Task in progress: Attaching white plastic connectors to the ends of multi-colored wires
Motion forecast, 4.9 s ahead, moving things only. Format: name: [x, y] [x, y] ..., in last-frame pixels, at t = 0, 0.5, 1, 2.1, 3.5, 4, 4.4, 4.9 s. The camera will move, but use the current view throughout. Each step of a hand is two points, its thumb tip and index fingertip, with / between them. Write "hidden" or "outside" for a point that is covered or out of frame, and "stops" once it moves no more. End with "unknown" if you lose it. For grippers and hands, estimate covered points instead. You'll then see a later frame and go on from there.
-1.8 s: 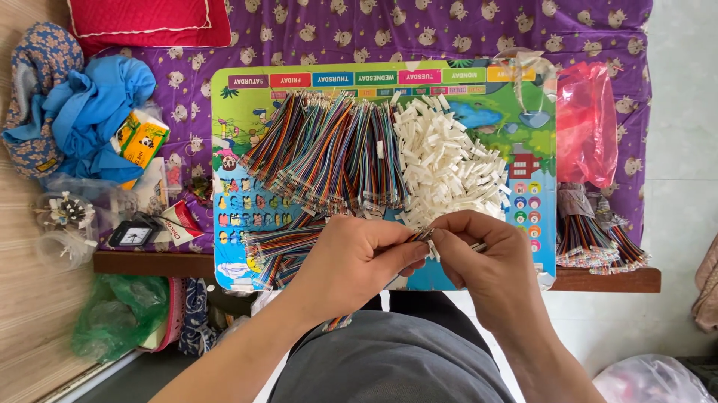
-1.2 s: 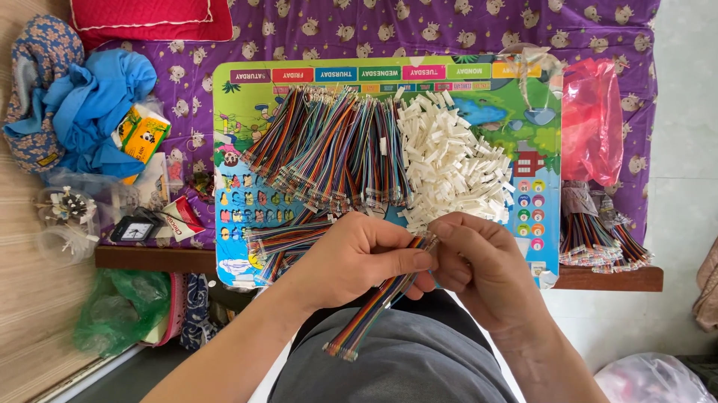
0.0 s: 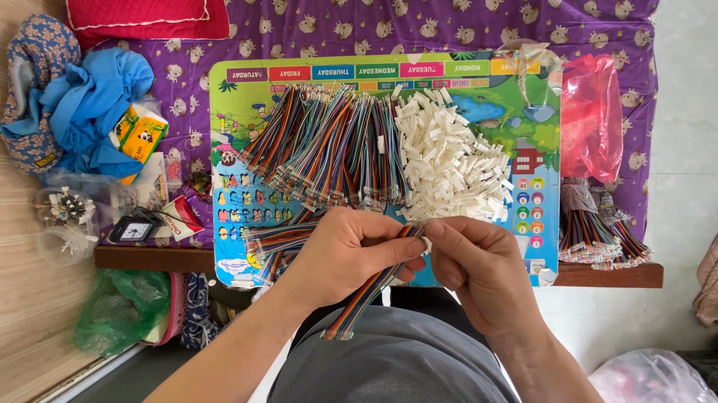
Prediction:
multi-colored ribbon wire: [376, 284] [371, 294] [369, 280] [353, 287] [399, 264] [394, 266] [393, 267] [390, 260]
white plastic connector: hidden hidden hidden [418, 256] [421, 263] [414, 265] [406, 268] [407, 259]
left hand: [424, 248]/[422, 262] [420, 251]/[420, 268] [416, 246]/[419, 253] [411, 282]/[412, 289] [410, 280]/[394, 288] [402, 280]/[393, 286] [398, 282]/[383, 291] [395, 270]/[378, 290]
right hand: [434, 226]/[422, 236] [445, 218]/[444, 281] [437, 214]/[450, 266] [428, 270]/[417, 253] [429, 266]/[420, 257] [418, 267]/[413, 260] [407, 275]/[404, 264] [408, 264]/[406, 256]

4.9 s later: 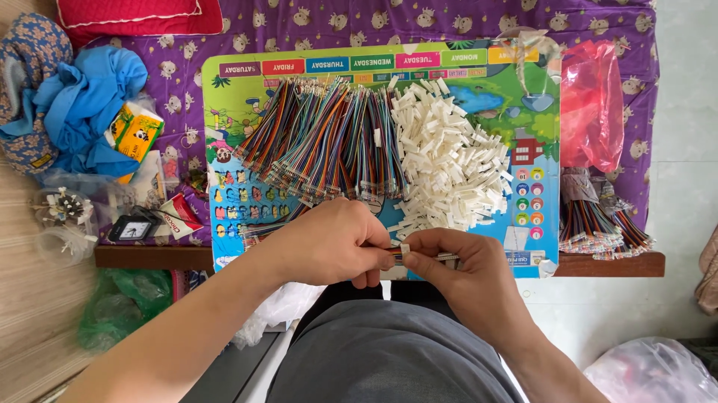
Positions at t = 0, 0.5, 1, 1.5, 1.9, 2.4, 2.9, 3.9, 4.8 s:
multi-colored ribbon wire: [387, 253] [370, 243] [305, 249] hidden hidden hidden hidden hidden hidden
multi-colored ribbon wire: hidden hidden hidden [356, 169] [387, 191] [418, 215] [409, 201] [394, 279] [390, 264]
white plastic connector: [405, 252] [389, 242] [338, 229] hidden hidden hidden hidden hidden hidden
left hand: [392, 263]/[375, 284] [380, 249]/[373, 269] [322, 187]/[309, 189] [353, 213]/[353, 216] [381, 208]/[398, 208] [335, 168]/[354, 165] [422, 210]/[433, 210] [439, 241]/[439, 257] [431, 238]/[438, 244]
right hand: [405, 257]/[404, 249] [391, 247]/[392, 240] [400, 223]/[388, 228] [371, 218]/[367, 228] [396, 244]/[400, 266] [441, 254]/[452, 275] [420, 274]/[437, 293] [435, 221]/[415, 221] [446, 210]/[421, 221]

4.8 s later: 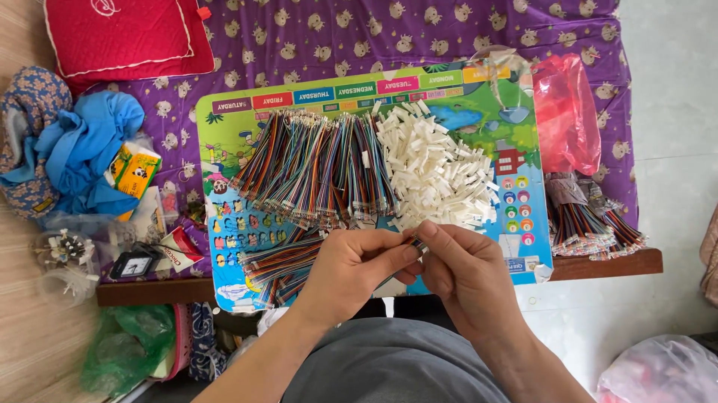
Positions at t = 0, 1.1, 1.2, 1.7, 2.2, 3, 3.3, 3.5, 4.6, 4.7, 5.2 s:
multi-colored ribbon wire: [379, 280] [358, 279] [355, 284] [359, 280] [348, 301] [395, 275] [394, 266] [392, 275] [308, 265] [305, 272] hidden
white plastic connector: hidden [417, 245] [411, 251] [406, 262] [418, 272] [415, 272] [410, 263] [409, 273] [336, 246] [335, 247] hidden
left hand: [415, 252]/[422, 258] [393, 254]/[402, 255] [395, 264]/[403, 267] [404, 283]/[413, 286] [401, 292]/[401, 302] [399, 290]/[389, 301] [403, 278]/[394, 293] [395, 282]/[388, 301] [323, 244]/[321, 246] [319, 232]/[309, 244] [353, 236]/[340, 254]
right hand: [427, 225]/[405, 236] [427, 244]/[406, 228] [419, 252]/[405, 237] [423, 266]/[407, 251] [426, 278]/[413, 266] [421, 275]/[414, 266] [413, 269]/[411, 262] [412, 278]/[409, 269] [402, 248]/[397, 252] [404, 243]/[398, 247] [355, 234]/[337, 243]

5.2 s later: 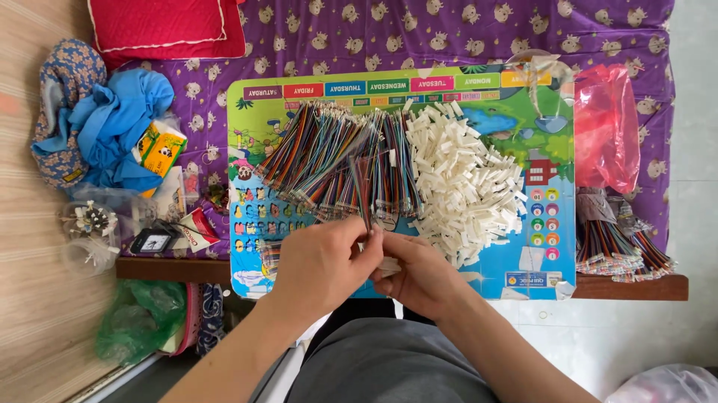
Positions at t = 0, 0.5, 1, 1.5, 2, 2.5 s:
multi-colored ribbon wire: [363, 196] [405, 209] [396, 242] [403, 305] [402, 312] [396, 305]
left hand: [377, 237]/[361, 254] [408, 266]/[427, 258] [390, 185]/[406, 180] [449, 272]/[453, 282] [447, 278]/[437, 295] [442, 268]/[449, 276]
right hand: [376, 235]/[357, 242] [420, 270]/[423, 279] [414, 309]/[416, 321] [465, 235]/[427, 243] [468, 243]/[424, 259] [451, 246]/[429, 253]

